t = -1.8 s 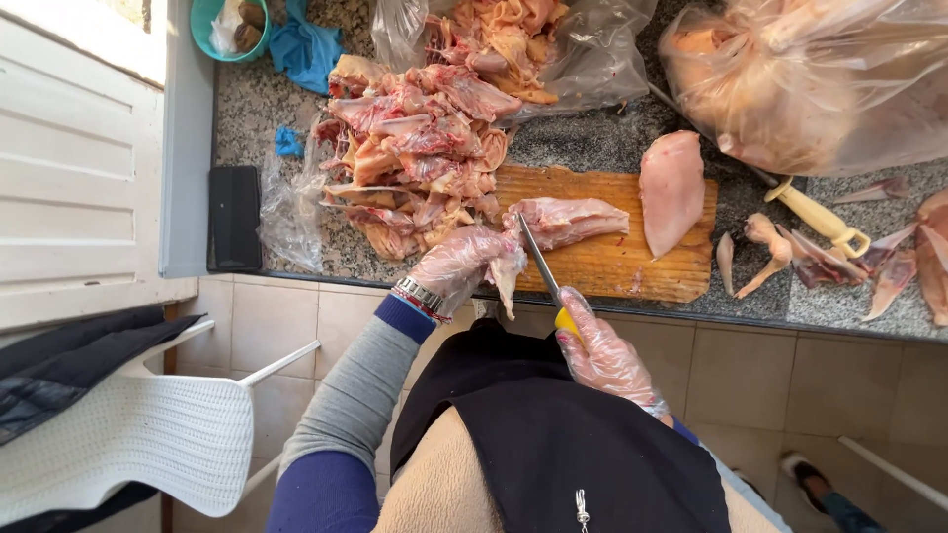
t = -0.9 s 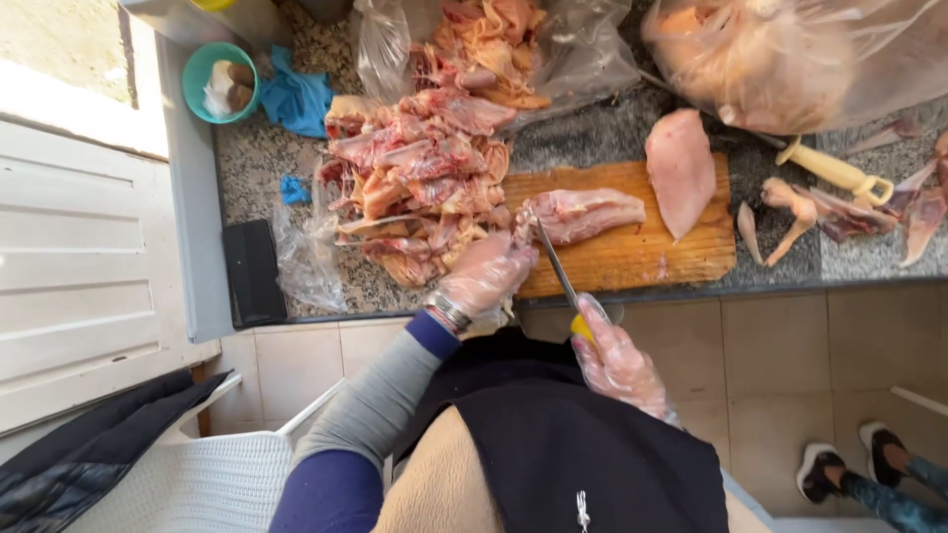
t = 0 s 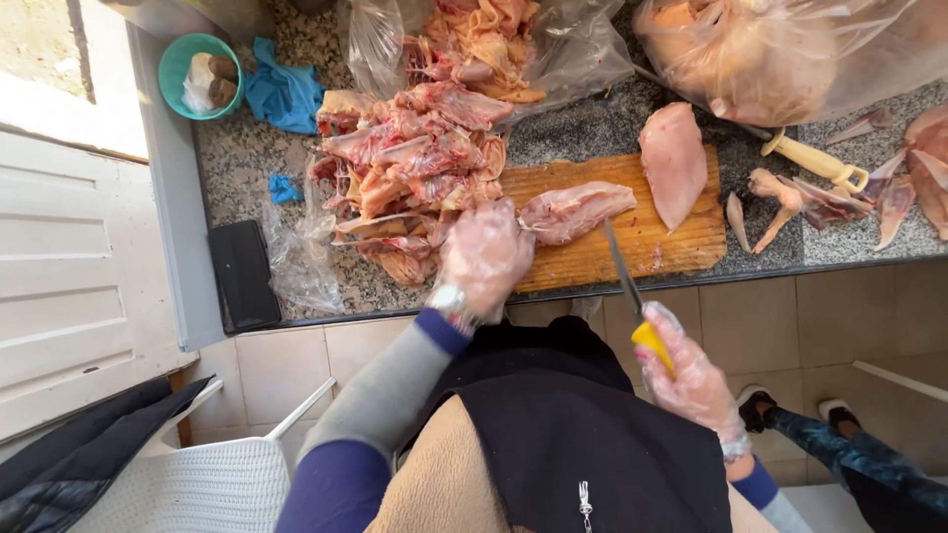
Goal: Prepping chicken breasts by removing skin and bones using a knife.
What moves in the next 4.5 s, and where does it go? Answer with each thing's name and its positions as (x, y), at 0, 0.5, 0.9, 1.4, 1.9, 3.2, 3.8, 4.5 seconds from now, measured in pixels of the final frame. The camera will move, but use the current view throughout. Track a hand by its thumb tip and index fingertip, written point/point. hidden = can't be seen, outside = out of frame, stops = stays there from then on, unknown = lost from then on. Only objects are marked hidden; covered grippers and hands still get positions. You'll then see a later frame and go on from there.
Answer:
yellow-handled knife: (638, 308) (650, 292) (613, 284) (585, 261) (568, 269) (852, 251) (675, 300) (606, 313)
raw chicken breast: (578, 210) (575, 218) (576, 220) (579, 223) (574, 227) (609, 147) (574, 223) (557, 225)
chicken bone piece: (502, 307) (493, 308) (517, 318) (525, 264) (522, 271) hidden hidden hidden
left hand: (529, 239)/(508, 222) (534, 240)/(527, 236) (532, 261)/(510, 258) (541, 265)/(523, 270) (542, 280)/(524, 275) (612, 189)/(629, 161) (577, 287)/(552, 276) (548, 305)/(548, 296)
right hand: (640, 356)/(647, 315) (656, 334)/(659, 290) (635, 315)/(620, 272) (606, 280)/(574, 252) (620, 298)/(581, 270) (863, 290)/(843, 234) (699, 309)/(698, 309) (634, 349)/(611, 323)

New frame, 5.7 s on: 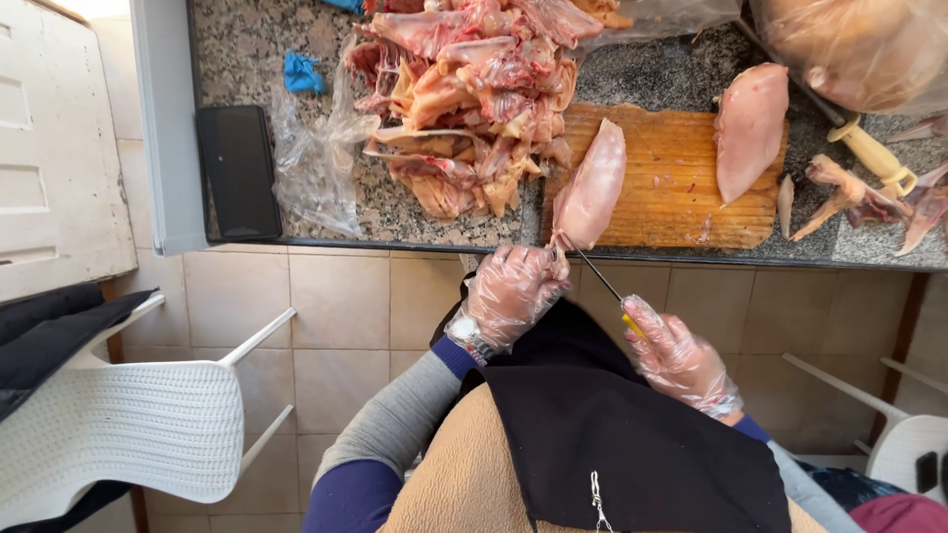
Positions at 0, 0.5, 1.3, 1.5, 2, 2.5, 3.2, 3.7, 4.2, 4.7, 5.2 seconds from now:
yellow-handled knife: (619, 301) (574, 300) (640, 277) (671, 253) (765, 206) outside outside (933, 243) (813, 251) (792, 219) (684, 97)
raw chicken breast: (591, 185) (581, 198) (579, 194) (579, 194) (572, 159) (836, 215) outside stops
raw chicken breast: (751, 129) (751, 129) (751, 129) (751, 129) (751, 129) (751, 129) (751, 129) (737, 92) (683, 123) (656, 179) (636, 163)
chicken bone piece: (557, 255) (549, 273) hidden hidden hidden hidden hidden hidden hidden hidden hidden
left hand: (556, 280)/(552, 264) (560, 282)/(553, 271) (496, 117)/(516, 51) (537, 65)/(557, 6) (582, 214)/(598, 168) outside (886, 230)/(887, 216) (732, 171)/(749, 162) (692, 147)/(677, 148) (669, 191)/(650, 163) (633, 184)/(616, 173)
right hand: (630, 336)/(626, 305) (580, 325)/(581, 297) (634, 312)/(655, 279) (659, 286)/(689, 250) (743, 243)/(786, 207) (940, 316)/outside outside (886, 282)/outside (773, 285)/(833, 251) (760, 253)/(771, 237) (688, 149)/(694, 119)

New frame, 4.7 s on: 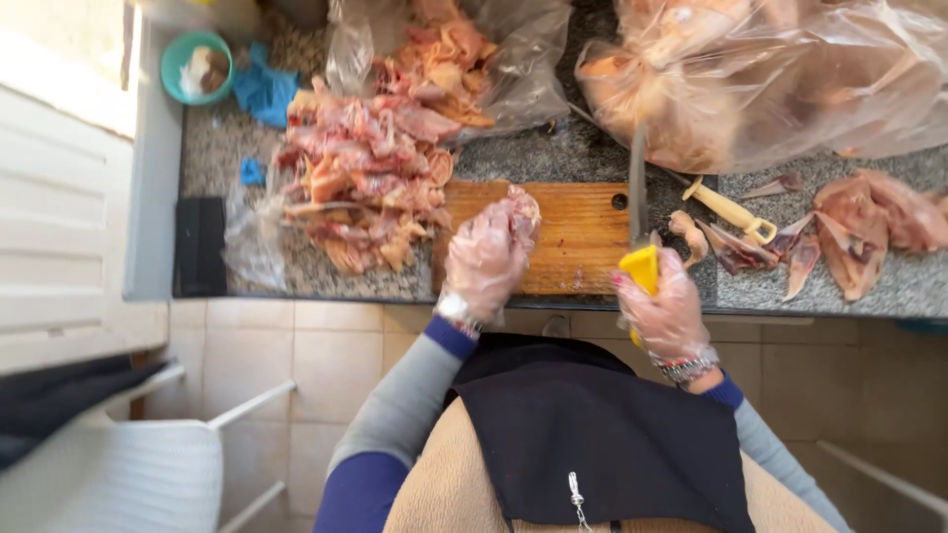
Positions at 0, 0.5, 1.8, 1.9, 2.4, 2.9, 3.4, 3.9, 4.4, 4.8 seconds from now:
yellow-handled knife: (638, 244) (527, 155) (657, 246) (655, 243) (654, 261) (629, 287) (621, 273) (641, 280) (642, 303) (624, 308)
raw chicken breast: (518, 219) (514, 209) (532, 237) (529, 239) (555, 230) (531, 223) (515, 240) (531, 249) (509, 248) (513, 242)
left hand: (523, 226)/(505, 205) (511, 226)/(500, 220) (548, 222)/(544, 223) (543, 219)/(536, 227) (582, 236)/(572, 230) (532, 228)/(555, 199) (519, 255)/(504, 233) (515, 252)/(510, 237) (500, 233)/(523, 234) (514, 221)/(532, 217)
right hand: (615, 275)/(629, 262) (540, 194)/(545, 171) (636, 277)/(643, 260) (639, 276)/(645, 260) (666, 287)/(659, 280) (638, 324)/(639, 304) (621, 308)/(640, 304) (641, 321)/(658, 300) (640, 337)/(667, 321) (630, 341)/(655, 325)

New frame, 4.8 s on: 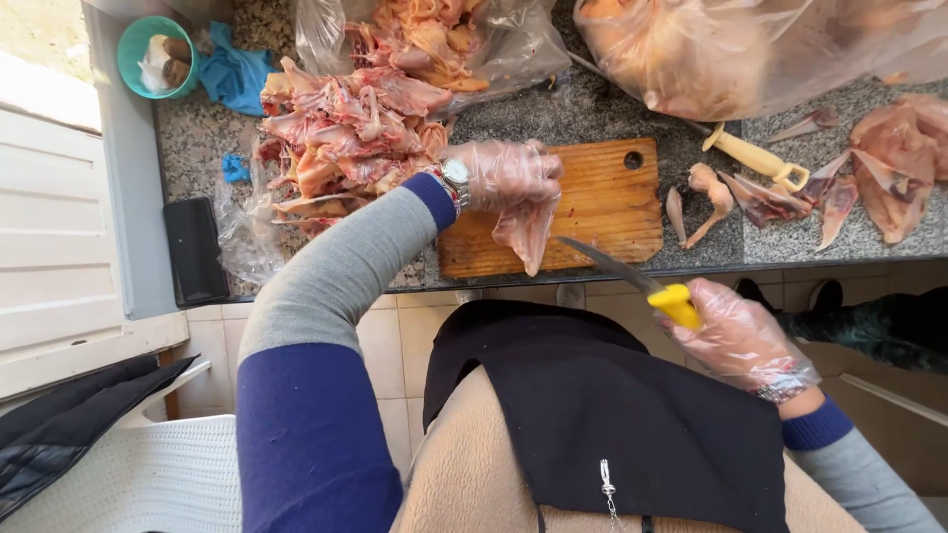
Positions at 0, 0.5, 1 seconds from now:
yellow-handled knife: (652, 287) (623, 283) hidden
raw chicken breast: (526, 224) (524, 223) (529, 145)
left hand: (526, 204)/(546, 197) (533, 200)/(541, 200) (547, 205)/(551, 204)
right hand: (661, 322)/(686, 302) (662, 299)/(681, 296) (657, 216)/(687, 213)

